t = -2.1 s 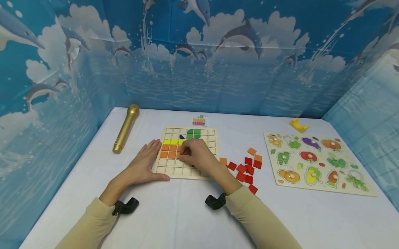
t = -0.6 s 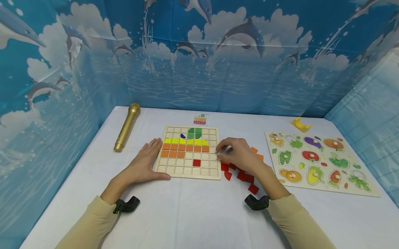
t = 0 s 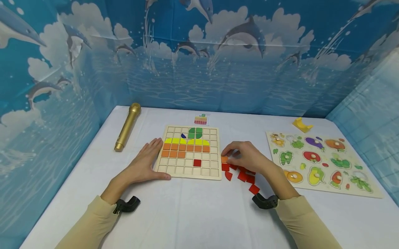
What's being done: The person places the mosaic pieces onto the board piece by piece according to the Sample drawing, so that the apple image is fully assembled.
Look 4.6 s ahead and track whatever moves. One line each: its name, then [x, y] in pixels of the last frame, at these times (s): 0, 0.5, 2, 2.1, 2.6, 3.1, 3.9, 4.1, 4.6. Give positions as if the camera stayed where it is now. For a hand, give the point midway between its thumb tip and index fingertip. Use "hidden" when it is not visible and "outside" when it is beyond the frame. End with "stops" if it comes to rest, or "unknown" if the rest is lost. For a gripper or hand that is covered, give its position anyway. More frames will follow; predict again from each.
orange square tile: [224, 160] [225, 157] [190, 155] stops
right hand: [230, 159] [229, 157] [196, 156] [196, 157] [195, 157] [196, 157] [205, 152] [215, 150] [249, 142]

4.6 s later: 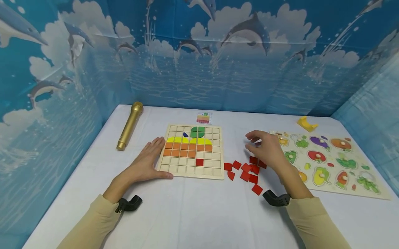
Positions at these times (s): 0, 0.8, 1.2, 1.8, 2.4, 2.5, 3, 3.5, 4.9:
orange square tile: [256, 150] [256, 149] [247, 147] [214, 152] [199, 154] stops
right hand: [252, 142] [259, 147] [250, 146] [216, 152] [203, 154] [204, 153] [229, 152] [263, 153] [273, 159]

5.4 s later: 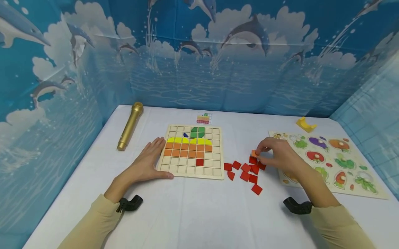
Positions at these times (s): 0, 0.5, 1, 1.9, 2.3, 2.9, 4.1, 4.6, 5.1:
orange square tile: [254, 154] [229, 152] [210, 155] stops
red square tile: [228, 167] [228, 167] [228, 167] [228, 167] [228, 167] [228, 166] [219, 162] [196, 159] [178, 159]
right hand: [263, 157] [235, 154] [217, 156] [216, 156] [226, 156] [233, 164] [223, 162] [199, 160] [183, 160]

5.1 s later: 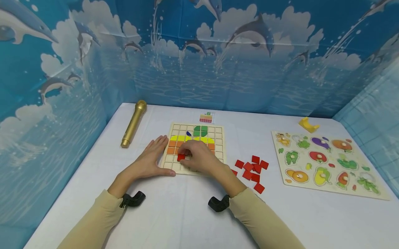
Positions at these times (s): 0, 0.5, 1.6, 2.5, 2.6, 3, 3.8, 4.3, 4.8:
red square tile: [239, 164] [239, 164] hidden [240, 163] [240, 163] [233, 159] [188, 154] [173, 156] [170, 157]
right hand: [185, 158] [181, 160] [219, 157] [242, 164] [241, 164] [234, 160] [189, 156] [174, 156] [171, 157]

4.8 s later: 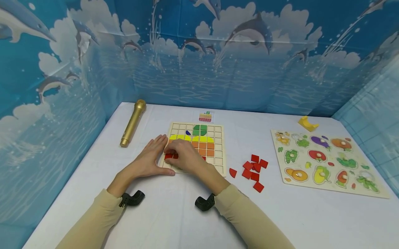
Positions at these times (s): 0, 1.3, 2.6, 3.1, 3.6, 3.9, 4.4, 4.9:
red square tile: [255, 158] hidden [253, 157] [253, 155] [242, 153] [219, 153] [189, 157] [185, 158]
right hand: [171, 157] [224, 152] [259, 157] [259, 156] [247, 154] [224, 155] [194, 158] [189, 159]

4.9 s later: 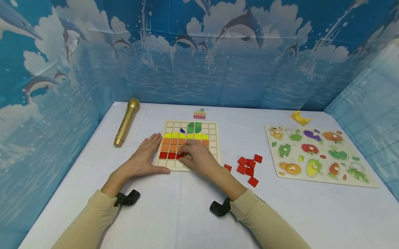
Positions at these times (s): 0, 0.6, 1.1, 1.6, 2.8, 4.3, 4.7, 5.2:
red quarter-circle tile: [228, 167] [228, 167] [228, 167] [228, 168] [223, 166] [162, 161] stops
right hand: [184, 157] [192, 156] [224, 162] [231, 170] [225, 168] [166, 162] [169, 163] [183, 163]

